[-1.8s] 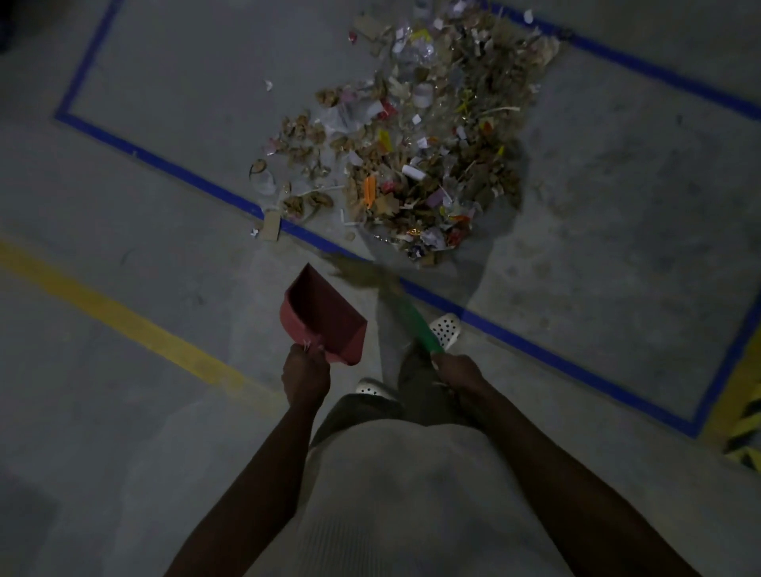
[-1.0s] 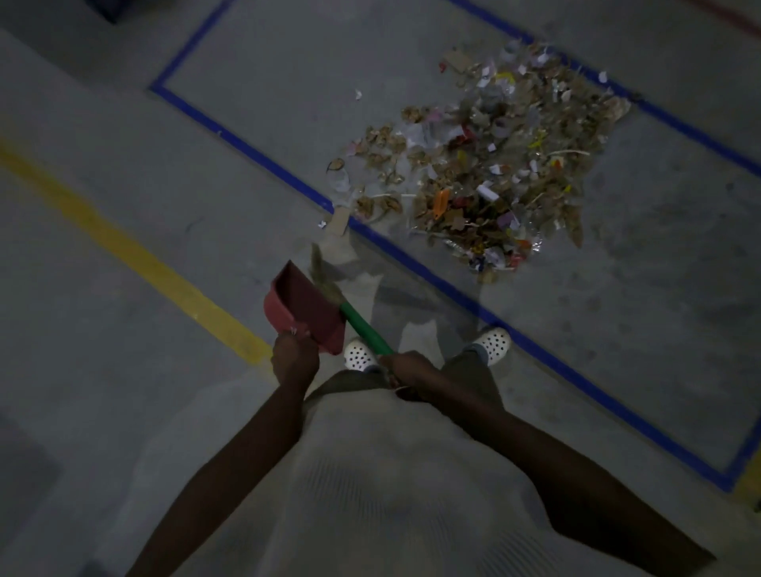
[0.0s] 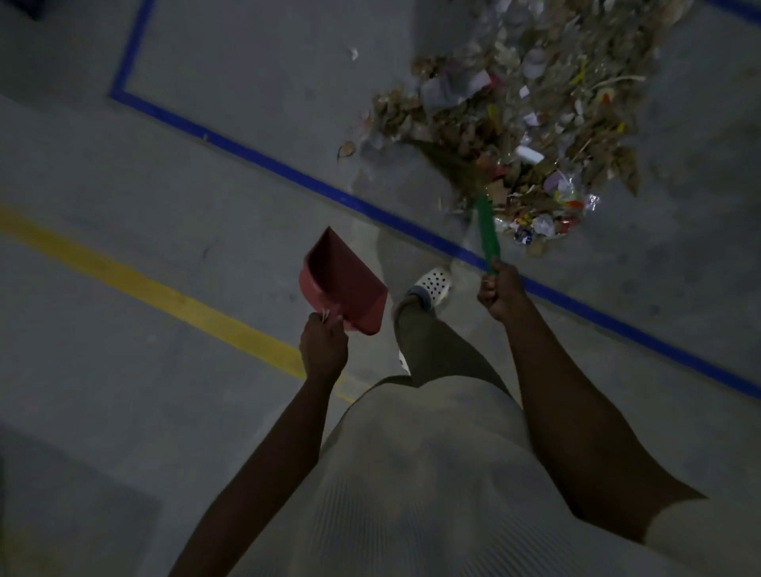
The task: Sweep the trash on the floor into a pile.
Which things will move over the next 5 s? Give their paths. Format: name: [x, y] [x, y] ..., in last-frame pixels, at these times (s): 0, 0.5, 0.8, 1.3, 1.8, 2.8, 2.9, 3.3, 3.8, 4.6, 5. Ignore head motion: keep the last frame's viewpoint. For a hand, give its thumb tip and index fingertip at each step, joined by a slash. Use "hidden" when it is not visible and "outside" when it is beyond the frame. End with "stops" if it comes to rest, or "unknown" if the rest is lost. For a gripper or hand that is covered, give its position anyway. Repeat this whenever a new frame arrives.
red plastic dustpan: [342, 283] [311, 223] [260, 210] [228, 193] [248, 167] [282, 15] [284, 18] outside outside outside outside
grass broom with green handle: [483, 202] [426, 167] [292, 197] [351, 153] [300, 140] [349, 8] [383, 38] outside outside outside outside
pile of paper and plastic trash: [535, 119] [527, 58] [482, 54] [426, 34] [538, 91] [538, 91] [538, 91] outside outside outside outside
left hand: [335, 315]/[327, 330] [299, 255]/[294, 268] [254, 237]/[250, 241] [218, 217]/[212, 221] [232, 189]/[224, 195] [263, 36]/[250, 43] [263, 38]/[251, 41] outside outside outside outside
right hand: [493, 266]/[493, 274] [413, 298]/[428, 316] [328, 272]/[343, 292] [309, 215]/[307, 226] [310, 206]/[311, 222] [349, 70]/[339, 82] [376, 97]/[359, 114] [270, 27]/[278, 45] outside outside outside

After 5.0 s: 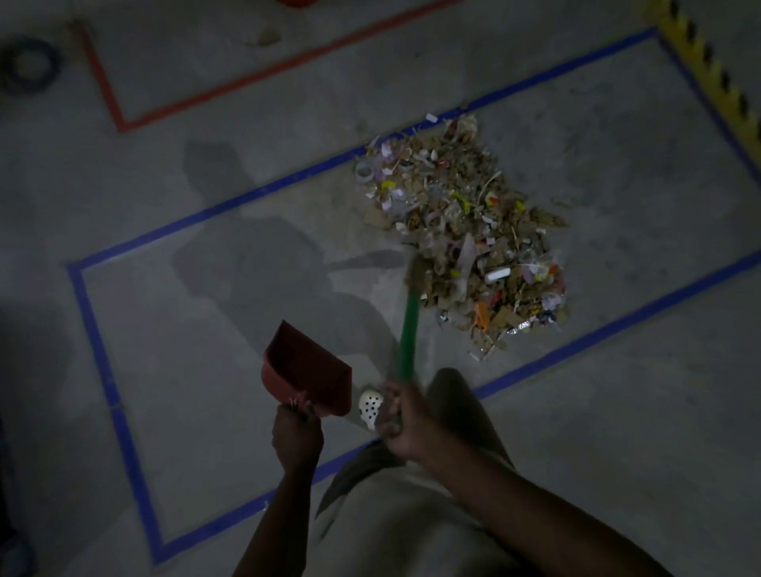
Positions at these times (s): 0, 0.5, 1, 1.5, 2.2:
red plastic dustpan: [307, 371] [312, 259] [316, 161] [290, 119] [231, 74]
grass broom with green handle: [414, 300] [337, 188] [383, 119] [337, 91] [274, 54]
pile of paper and plastic trash: [464, 228] [467, 167] [464, 78] [425, 81] [374, 79]
left hand: [307, 406]/[300, 420] [305, 286]/[297, 293] [307, 190]/[298, 195] [269, 134]/[263, 142] [204, 87]/[201, 92]
right hand: [377, 393]/[391, 397] [352, 269]/[364, 265] [350, 207]/[362, 205] [307, 137]/[307, 139] [247, 117]/[238, 122]

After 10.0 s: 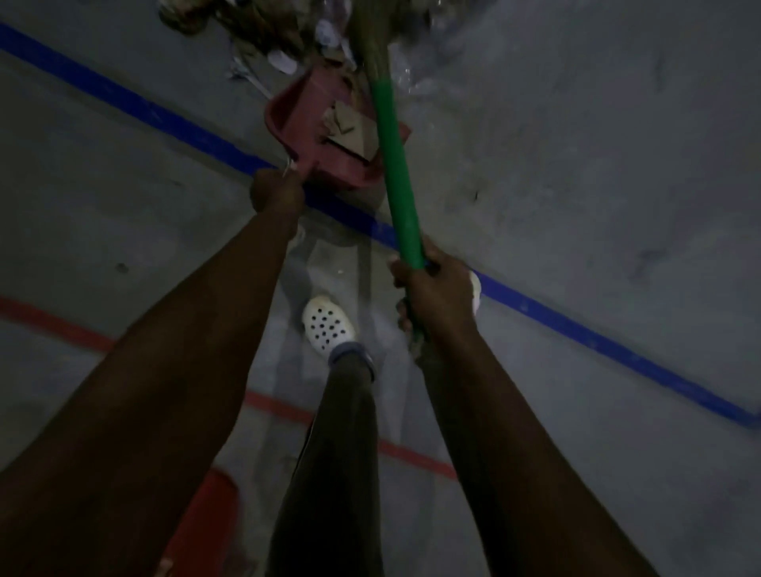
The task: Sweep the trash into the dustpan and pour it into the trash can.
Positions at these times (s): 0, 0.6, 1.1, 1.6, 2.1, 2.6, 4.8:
red plastic dustpan: [334, 128] [334, 147] [350, 182] [362, 186] [352, 173] [325, 149] [314, 149]
grass broom with green handle: [383, 95] [384, 86] [409, 145] [400, 150] [412, 145] [440, 208] [399, 193]
pile of paper and plastic trash: [327, 24] [322, 13] [368, 47] [365, 83] [365, 83] [384, 140] [371, 111]
left hand: [295, 162]/[293, 181] [293, 185]/[297, 200] [323, 214]/[319, 223] [347, 204]/[342, 216] [343, 189]/[332, 186] [298, 169]/[282, 172] [282, 163]/[270, 155]
right hand: [396, 258]/[406, 234] [388, 214]/[404, 222] [413, 225]/[429, 222] [370, 208]/[407, 174] [408, 177]/[426, 159] [438, 229]/[455, 197] [400, 216]/[406, 176]

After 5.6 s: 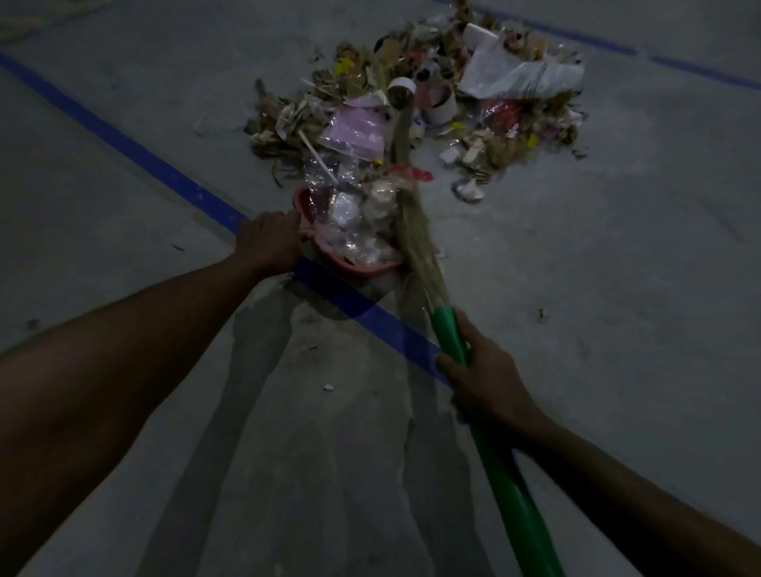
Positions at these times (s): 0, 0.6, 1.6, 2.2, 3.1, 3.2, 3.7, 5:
red plastic dustpan: [351, 231] [349, 211] [391, 163] hidden hidden hidden hidden hidden
grass broom with green handle: [444, 316] [439, 330] [434, 299] hidden hidden hidden hidden hidden
pile of paper and plastic trash: [422, 101] [422, 96] [413, 148] stops
left hand: [298, 240]/[290, 227] [299, 213]/[281, 220] [333, 185]/[313, 196] unknown
right hand: [443, 355]/[457, 300] [416, 381]/[462, 323] [400, 395]/[477, 293] unknown

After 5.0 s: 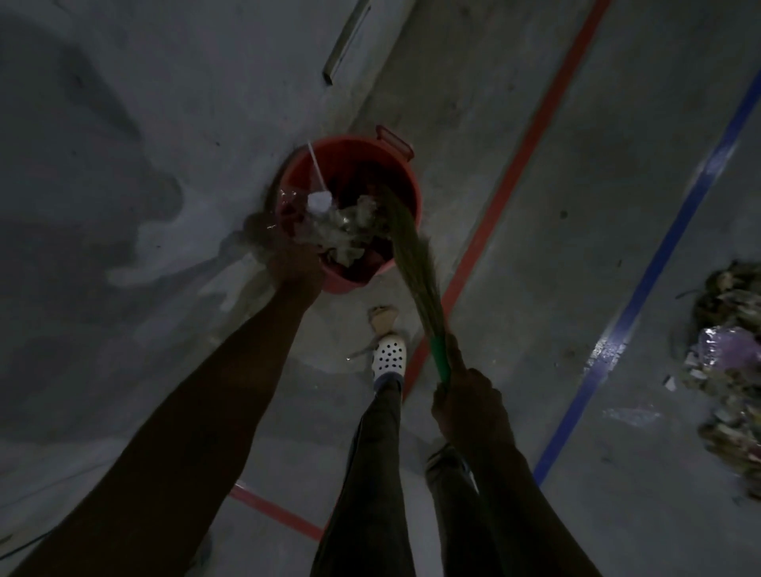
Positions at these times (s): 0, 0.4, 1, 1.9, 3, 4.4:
red plastic dustpan: [342, 252] [318, 308] [278, 398] [244, 465] [275, 457] [461, 408]
grass broom with green handle: [436, 335] [436, 394] [434, 499] [310, 463] [325, 515] [529, 489]

